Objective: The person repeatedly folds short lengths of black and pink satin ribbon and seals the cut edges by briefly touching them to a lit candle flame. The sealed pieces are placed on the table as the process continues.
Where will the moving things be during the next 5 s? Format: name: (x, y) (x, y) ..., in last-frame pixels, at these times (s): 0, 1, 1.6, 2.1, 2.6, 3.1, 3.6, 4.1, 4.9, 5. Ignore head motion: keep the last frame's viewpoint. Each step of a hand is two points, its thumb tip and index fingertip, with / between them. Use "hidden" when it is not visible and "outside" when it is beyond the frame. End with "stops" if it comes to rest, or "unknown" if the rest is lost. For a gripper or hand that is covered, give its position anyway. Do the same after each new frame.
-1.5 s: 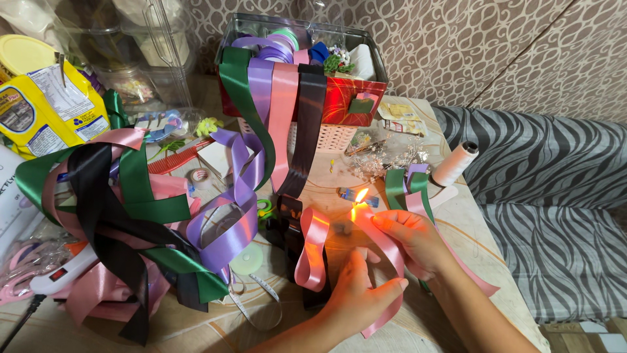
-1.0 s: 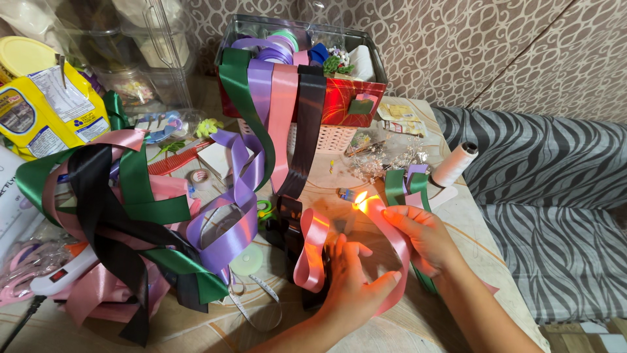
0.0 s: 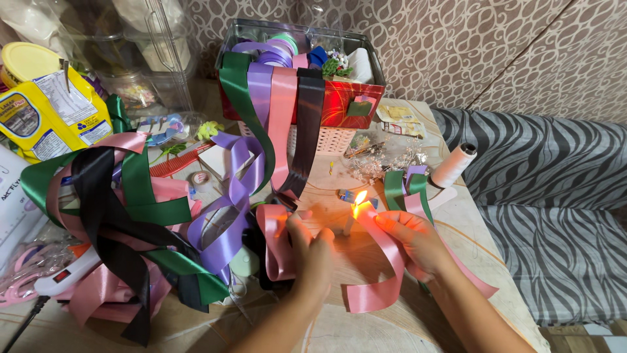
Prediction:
pink satin ribbon strip: (395, 260) (409, 273) (368, 334) (377, 340) (375, 336) (375, 336) (374, 326) (370, 316) (371, 309) (367, 308)
folded black ribbon loop: (271, 275) (300, 269) stops
left hand: (328, 237)/(312, 215) (365, 308)/(379, 294) (362, 344)/(358, 319) outside/(378, 332) outside/(368, 331) outside/(354, 324) outside outside/(378, 352) (349, 345)/(355, 334) (338, 341)/(348, 320)
right hand: (383, 219)/(374, 220) (428, 272)/(433, 245) (399, 351)/(398, 340) (380, 309)/(387, 304) (380, 306)/(391, 305) (382, 305)/(395, 300) (383, 302)/(400, 294) (386, 293)/(402, 278) (394, 286)/(404, 269) (395, 287)/(401, 271)

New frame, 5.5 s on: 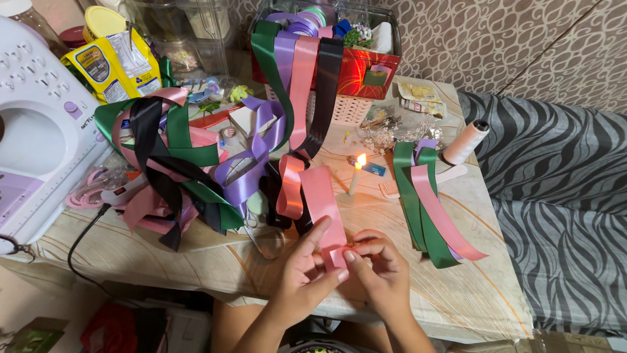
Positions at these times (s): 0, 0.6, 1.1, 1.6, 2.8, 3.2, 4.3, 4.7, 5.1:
pink satin ribbon strip: (325, 218) (328, 224) (330, 223) (331, 235) (333, 259) (335, 259) (335, 256) (333, 255) (333, 252)
left hand: (338, 276)/(325, 223) (333, 269)/(332, 224) (335, 268)/(333, 227) (331, 270)/(334, 235) (329, 272)/(338, 243) (330, 271)/(338, 241) (333, 272)/(341, 247) (332, 269)/(339, 243) (330, 266)/(338, 242)
right hand: (349, 257)/(355, 253) (343, 250)/(349, 249) (344, 251)/(357, 233) (350, 245)/(361, 224) (341, 253)/(352, 227) (339, 250)/(358, 219) stops

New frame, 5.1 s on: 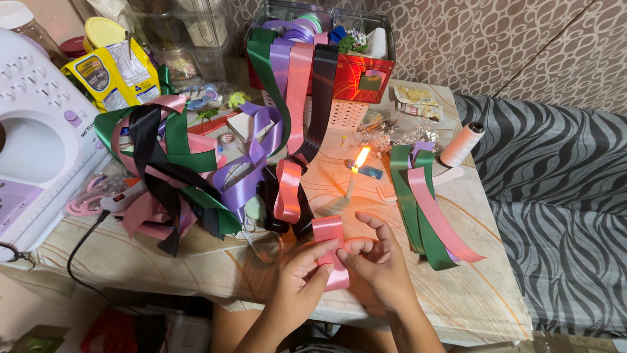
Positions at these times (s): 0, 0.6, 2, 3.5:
pink satin ribbon strip: (331, 253) (333, 252) (340, 167) (342, 166)
left hand: (328, 267)/(336, 243) (329, 266)/(338, 242) (341, 174)/(345, 160) (342, 175)/(346, 158)
right hand: (344, 255)/(358, 217) (346, 251)/(360, 217) (347, 238)/(361, 215) (347, 238)/(361, 215)

